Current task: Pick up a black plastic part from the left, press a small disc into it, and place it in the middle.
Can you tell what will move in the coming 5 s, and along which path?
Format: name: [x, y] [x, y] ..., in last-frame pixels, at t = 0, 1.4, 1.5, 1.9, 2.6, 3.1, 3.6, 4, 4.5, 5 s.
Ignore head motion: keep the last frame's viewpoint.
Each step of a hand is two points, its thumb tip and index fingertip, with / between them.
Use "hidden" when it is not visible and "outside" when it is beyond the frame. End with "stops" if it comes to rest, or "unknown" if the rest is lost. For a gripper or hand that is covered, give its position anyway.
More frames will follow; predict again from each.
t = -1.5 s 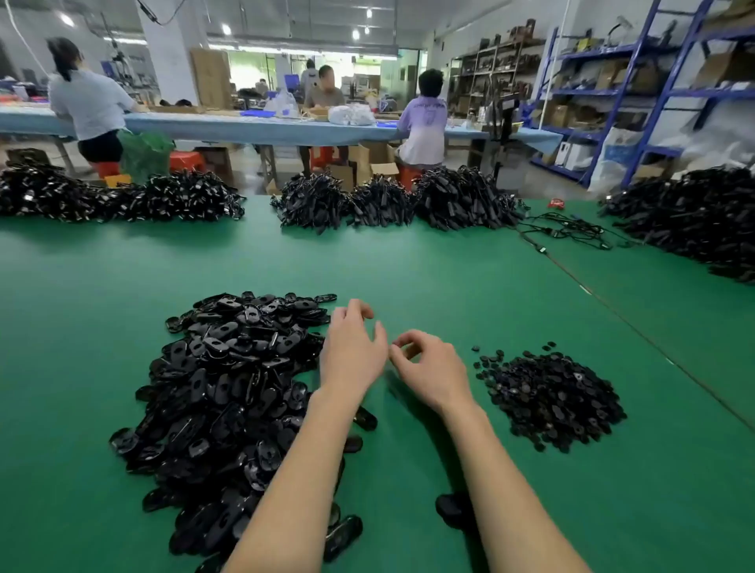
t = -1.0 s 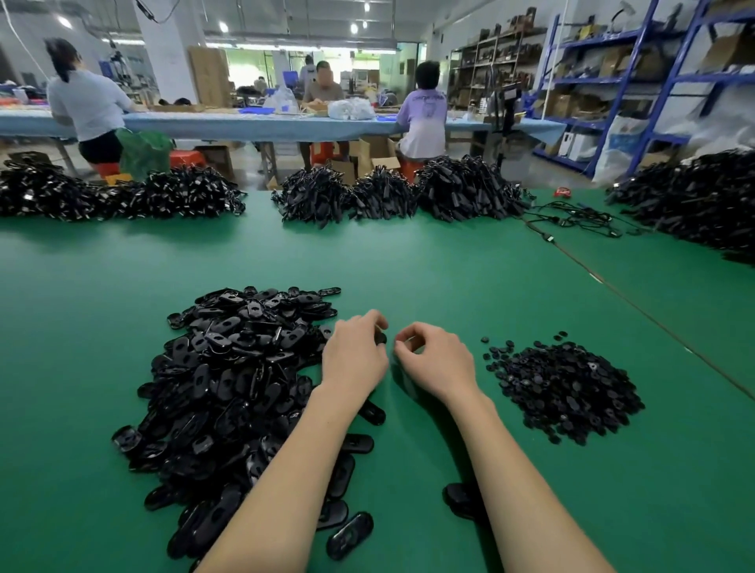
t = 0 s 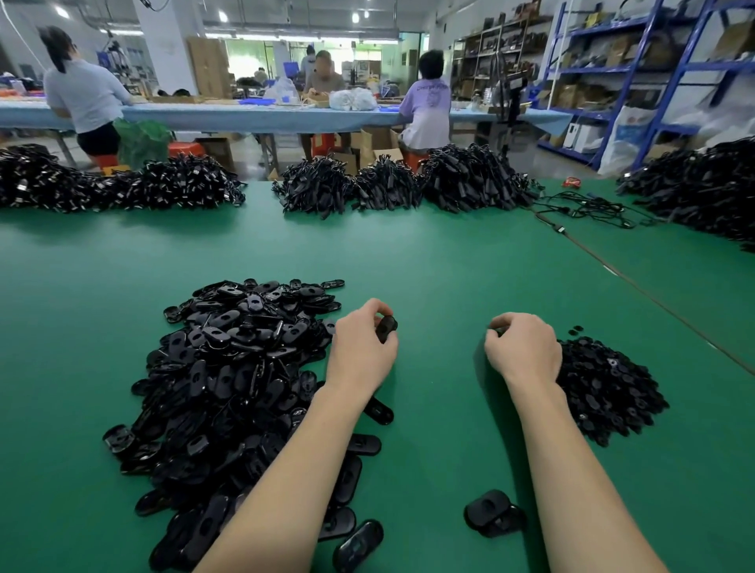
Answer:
black oval plastic part: [386, 327] [416, 319] [419, 322] [412, 314] [417, 318] [419, 319] [415, 312] [412, 325] [412, 330] [413, 337]
left hand: [392, 330]/[392, 317] [404, 321]/[408, 316] [406, 322]/[411, 316] [403, 313]/[398, 310] [407, 311]/[410, 307] [412, 314]/[415, 308] [406, 308]/[410, 303] [412, 328]/[404, 319] [417, 336]/[413, 327] [416, 341]/[415, 333]
right hand: [499, 331]/[490, 325] [438, 320]/[440, 312] [436, 322]/[438, 313] [433, 314]/[440, 305] [424, 317]/[441, 313] [423, 319]/[442, 316] [418, 315]/[426, 314] [423, 331]/[423, 324] [422, 337]/[425, 333] [421, 343]/[426, 340]

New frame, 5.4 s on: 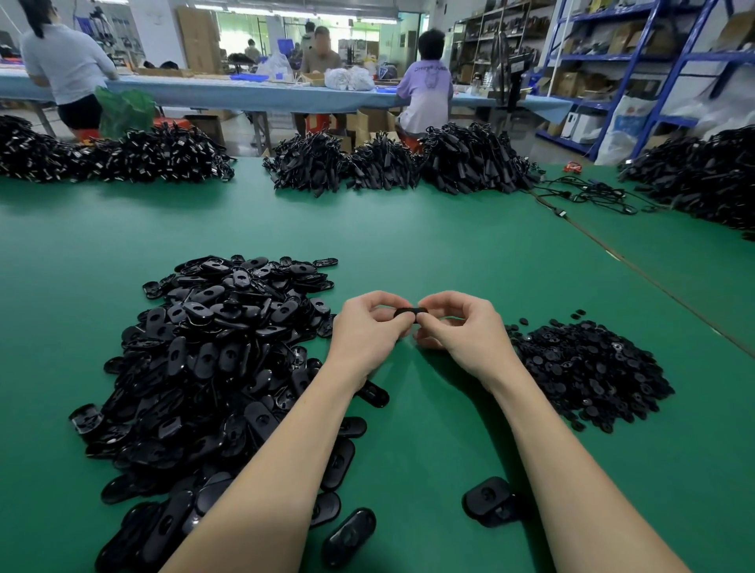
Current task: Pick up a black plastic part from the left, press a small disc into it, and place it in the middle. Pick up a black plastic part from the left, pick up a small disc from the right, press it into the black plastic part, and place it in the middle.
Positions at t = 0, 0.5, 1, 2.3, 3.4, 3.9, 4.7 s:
black oval plastic part: [410, 312] [420, 300] [407, 261] [402, 266] stops
black oval plastic part: hidden hidden [381, 321] [416, 314] [416, 316] [410, 307] [409, 303]
left hand: [412, 317]/[410, 310] [384, 297]/[390, 291] [369, 315]/[379, 300] [411, 320]/[415, 300] [415, 323]/[413, 304] [405, 312]/[410, 303] [404, 311]/[405, 300]
right hand: [417, 319]/[418, 311] [424, 308]/[429, 299] [415, 264]/[415, 259] [429, 317]/[426, 319] [497, 317]/[484, 309] [428, 310]/[425, 301] [425, 302]/[424, 298]

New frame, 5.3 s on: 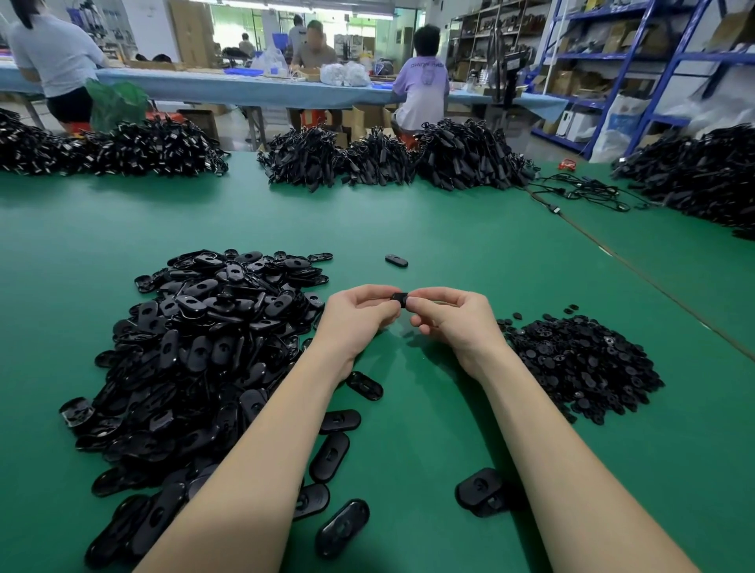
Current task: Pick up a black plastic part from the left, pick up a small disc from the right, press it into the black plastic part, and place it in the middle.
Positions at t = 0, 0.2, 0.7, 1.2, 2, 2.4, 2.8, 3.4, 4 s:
left hand: [397, 308]/[400, 296] [396, 310]/[400, 297] [396, 298]/[403, 292] [402, 310]/[404, 299] [397, 315]/[402, 306] [395, 317]/[400, 307] [397, 317]/[402, 307] [397, 317]/[402, 306] [387, 293]/[377, 284]

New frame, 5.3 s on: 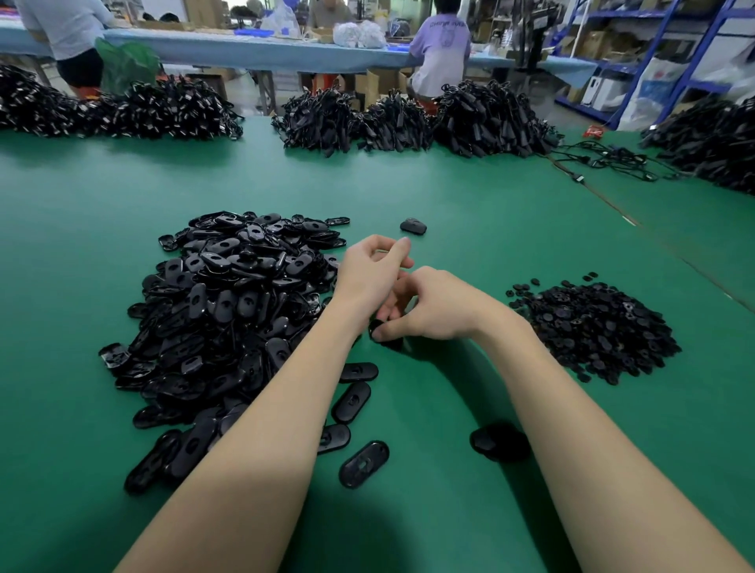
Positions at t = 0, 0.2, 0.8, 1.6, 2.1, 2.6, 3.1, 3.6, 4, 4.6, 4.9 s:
black oval plastic part: [386, 338] [405, 306] [440, 255] [436, 266] [432, 266] [423, 260] stops
small black disc: hidden hidden hidden hidden hidden [471, 245] [436, 258] hidden hidden hidden hidden
left hand: [404, 238]/[402, 255] [406, 239]/[406, 254] [431, 261]/[434, 250] [427, 271]/[432, 258] [426, 271]/[427, 260] [421, 266]/[423, 259] [410, 251]/[417, 244] [408, 245]/[412, 242] [411, 255]/[415, 247] [413, 255]/[422, 249] [412, 255]/[421, 251]
right hand: [376, 336]/[388, 323] [400, 304]/[405, 299] [456, 252]/[444, 246] [507, 291]/[508, 289] [513, 294]/[506, 288] [478, 250]/[470, 243] [437, 265]/[435, 255] [427, 259]/[428, 253] [426, 259]/[429, 256] [423, 259]/[427, 257] [420, 262]/[426, 259]

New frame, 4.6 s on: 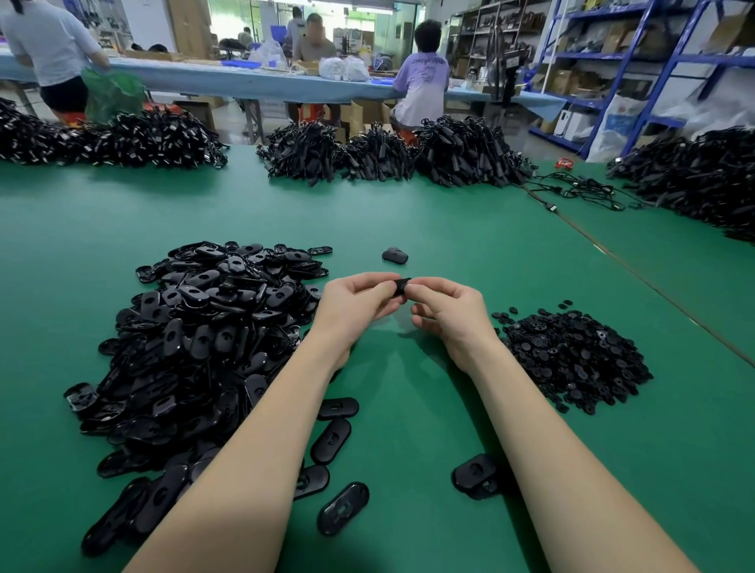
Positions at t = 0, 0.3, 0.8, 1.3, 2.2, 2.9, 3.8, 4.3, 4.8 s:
black oval plastic part: [401, 287] [399, 289] [406, 290] [403, 289] [395, 300] [396, 299] [399, 300] [399, 302] [394, 296]
left hand: [393, 286]/[402, 280] [392, 286]/[401, 282] [397, 290]/[404, 284] [397, 291]/[400, 286] [394, 307]/[395, 299] [396, 306]/[398, 298] [399, 309]/[403, 301] [400, 310]/[402, 302] [392, 298]/[390, 287]
right hand: [403, 290]/[406, 288] [400, 293]/[406, 290] [402, 296]/[413, 288] [405, 293]/[408, 288] [401, 305]/[407, 306] [401, 303]/[407, 304] [404, 305]/[413, 305] [403, 307]/[413, 310] [398, 308]/[399, 291]

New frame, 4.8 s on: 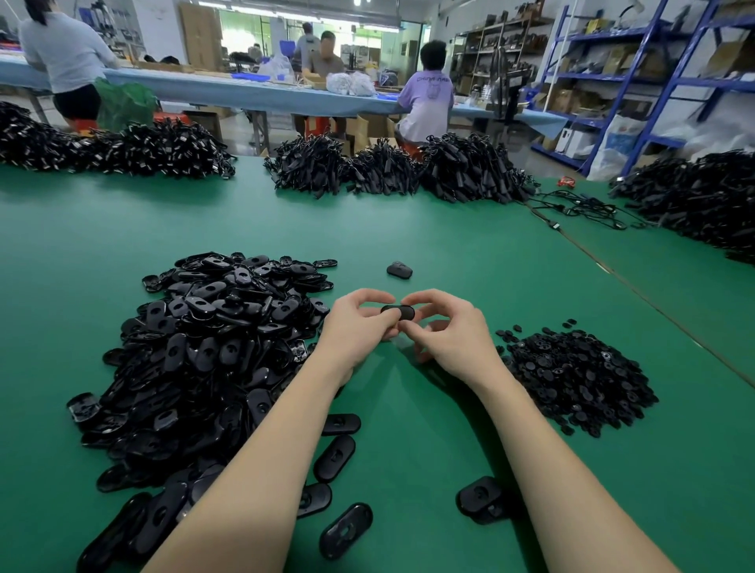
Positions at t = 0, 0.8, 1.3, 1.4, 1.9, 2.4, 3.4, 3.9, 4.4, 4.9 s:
black oval plastic part: [399, 312] [404, 273] stops
black oval plastic part: hidden hidden [328, 325] [328, 325] [336, 336] [395, 322] [432, 322] [419, 307] [402, 304] [400, 304]
left hand: [396, 314]/[395, 303] [391, 305]/[387, 305] [321, 251]/[336, 263] [310, 250]/[330, 264] [323, 257]/[336, 270] [370, 276]/[365, 284] [431, 331]/[428, 326] [418, 316]/[415, 309] [393, 302]/[397, 295] [394, 302]/[399, 300]
right hand: [403, 324]/[404, 308] [403, 276]/[412, 262] [370, 318]/[359, 306] [360, 322]/[342, 301] [346, 340]/[346, 340] [406, 324]/[398, 322] [501, 327]/[497, 328] [458, 288]/[462, 288] [418, 307]/[418, 305] [408, 310]/[409, 309]

